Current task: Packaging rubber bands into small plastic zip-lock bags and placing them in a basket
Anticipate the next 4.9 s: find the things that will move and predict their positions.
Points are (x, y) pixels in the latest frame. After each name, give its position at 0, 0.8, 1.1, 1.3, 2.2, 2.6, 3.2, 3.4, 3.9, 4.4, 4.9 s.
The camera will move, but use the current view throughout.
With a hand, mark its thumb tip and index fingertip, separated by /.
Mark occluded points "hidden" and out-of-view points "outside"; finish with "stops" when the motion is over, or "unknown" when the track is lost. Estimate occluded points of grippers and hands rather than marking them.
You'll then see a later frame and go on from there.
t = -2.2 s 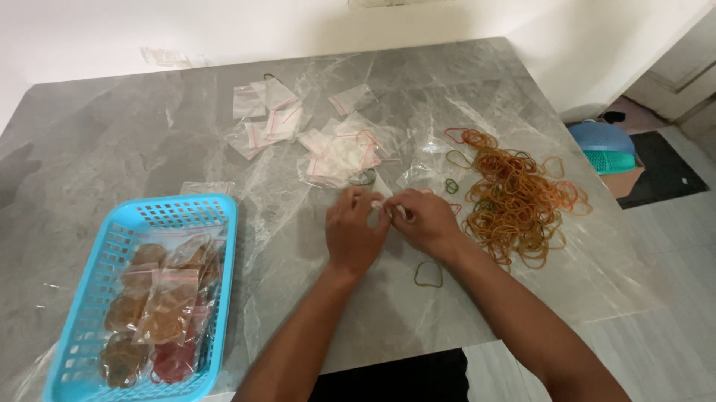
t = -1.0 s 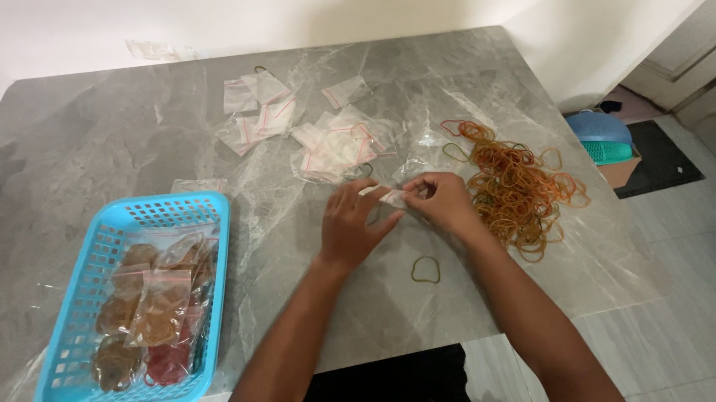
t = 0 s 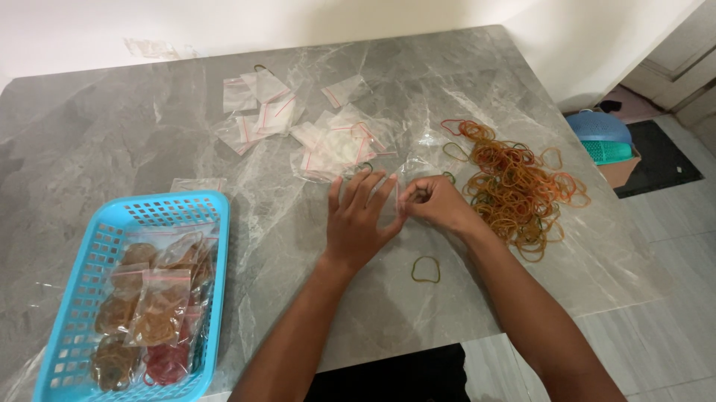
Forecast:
small clear zip-lock bag: (399, 201) (398, 230) (399, 233) (400, 233) (392, 222) (386, 224) (374, 231) (373, 232) (395, 229) (396, 228) (399, 221)
orange-brown rubber band: hidden hidden hidden (473, 209) (428, 195) (421, 208) (413, 228) (421, 219) (398, 203) (403, 199) hidden
left hand: (404, 208)/(395, 177) (396, 211)/(411, 213) (394, 214)/(412, 215) (395, 214)/(413, 216) (381, 199)/(411, 200) (373, 199)/(408, 203) (358, 199)/(400, 212) (366, 196)/(405, 213) (401, 210)/(402, 232) (405, 216)/(408, 224) (411, 209)/(418, 205)
right hand: (399, 208)/(399, 199) (488, 214)/(478, 202) (475, 209)/(472, 206) (473, 212)/(473, 207) (433, 199)/(428, 192) (408, 198)/(404, 187) (414, 231)/(408, 234) (427, 229)/(423, 230) (399, 213)/(394, 210) (402, 205)/(401, 210) (406, 220)/(413, 227)

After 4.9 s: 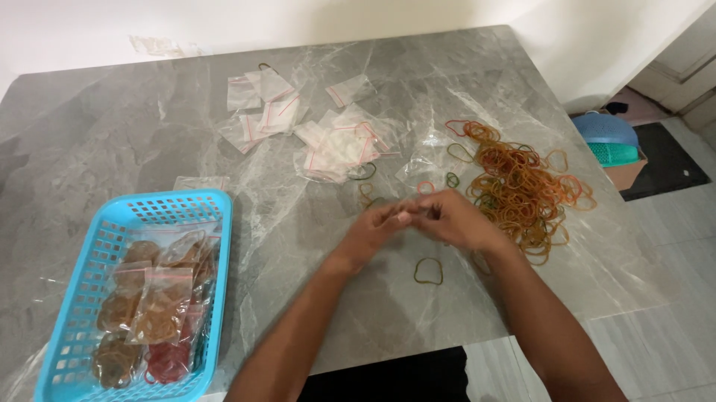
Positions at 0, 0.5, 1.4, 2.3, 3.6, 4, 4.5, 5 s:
small clear zip-lock bag: (401, 221) (403, 223) (398, 222) (406, 225) (412, 230) (406, 223) (402, 219) (407, 224)
left hand: (413, 210)/(420, 205) (414, 216)/(413, 209) (405, 205)/(409, 200) (401, 208)/(405, 202) (407, 220)/(412, 213) (399, 212)/(403, 205) (390, 207)/(393, 201) (401, 210)/(404, 205)
right hand: (408, 220)/(415, 227) (405, 236)/(392, 232) (422, 213)/(411, 207) (454, 223)/(459, 220) (421, 207)/(416, 199) stops

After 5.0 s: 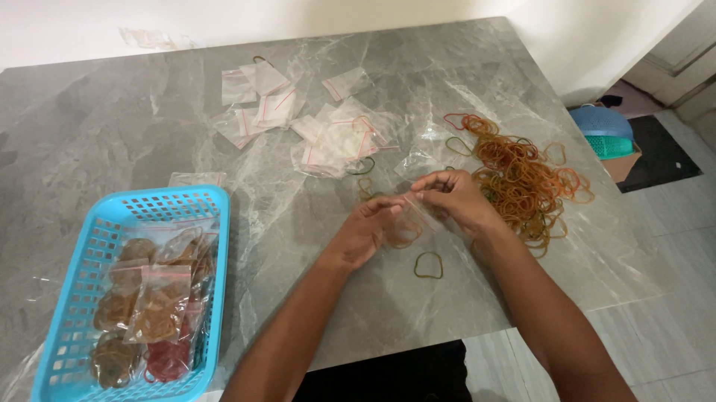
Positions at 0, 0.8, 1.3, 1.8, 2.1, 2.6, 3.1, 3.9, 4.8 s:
small clear zip-lock bag: (406, 220) (400, 215) (390, 204) (394, 209) stops
orange-brown rubber band: (403, 232) (397, 226) (385, 215) hidden hidden hidden hidden hidden hidden
orange-brown rubber band: hidden hidden (418, 173) (405, 190) (409, 198) hidden hidden hidden hidden
left hand: (400, 206)/(403, 201) (388, 203)/(392, 197) (387, 190)/(384, 185) (400, 202)/(391, 198) (405, 205)/(396, 196) (409, 213)/(400, 193) (412, 214)/(406, 200) (405, 210)/(397, 198) (410, 211)/(402, 201)
right hand: (416, 198)/(416, 189) (421, 202)/(412, 205) (428, 174)/(427, 181) (404, 193)/(400, 195) (406, 198)/(400, 201) (405, 209)/(398, 217) (409, 209)/(403, 214) (414, 213)/(406, 205) (401, 227)/(392, 224)

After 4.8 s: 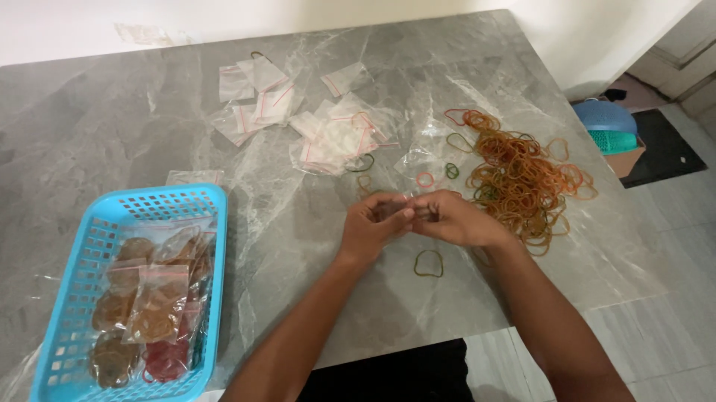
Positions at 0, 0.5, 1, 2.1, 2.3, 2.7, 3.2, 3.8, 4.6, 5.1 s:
small clear zip-lock bag: (401, 210) (401, 214) (420, 217) (410, 205) (409, 206) (411, 204) (411, 203) (410, 205) (407, 203) (434, 204)
orange-brown rubber band: hidden hidden hidden hidden hidden (473, 200) (470, 192) (450, 189) (454, 194) (437, 185)
left hand: (412, 210)/(404, 200) (407, 219)/(410, 202) (421, 198)/(436, 211) (388, 178)/(423, 189) (384, 178)/(420, 189) (385, 178)/(423, 189) (384, 176)/(426, 187) (382, 177)/(422, 189) (383, 170)/(430, 185) (439, 193)/(449, 204)
right hand: (403, 227)/(394, 223) (403, 228)/(403, 228) (421, 216)/(419, 209) (461, 202)/(461, 193) (489, 196)/(487, 191) (474, 203)/(472, 198) (478, 198)/(474, 191) (449, 191)/(445, 164) (455, 190)/(454, 196) (434, 200)/(432, 202)

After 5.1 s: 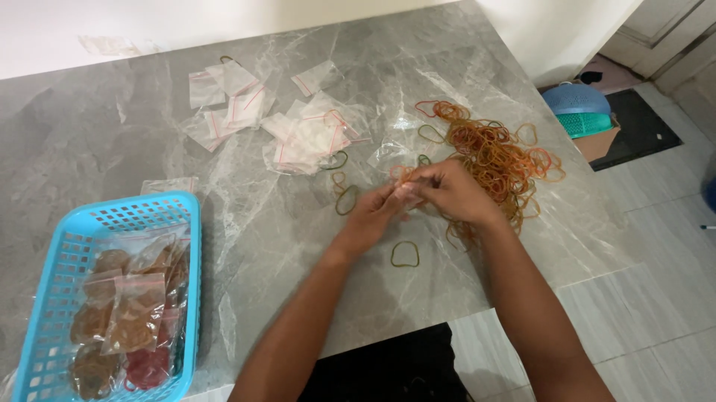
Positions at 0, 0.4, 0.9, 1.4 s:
orange-brown rubber band: (404, 176) (404, 186) (404, 197) (403, 208)
left hand: (406, 184)/(418, 194) (404, 190)/(411, 201) (408, 189)/(414, 201) (390, 184)/(417, 192)
right hand: (402, 191)/(400, 194) (414, 198)/(414, 211) (402, 217)/(400, 218) (437, 165)/(430, 162)

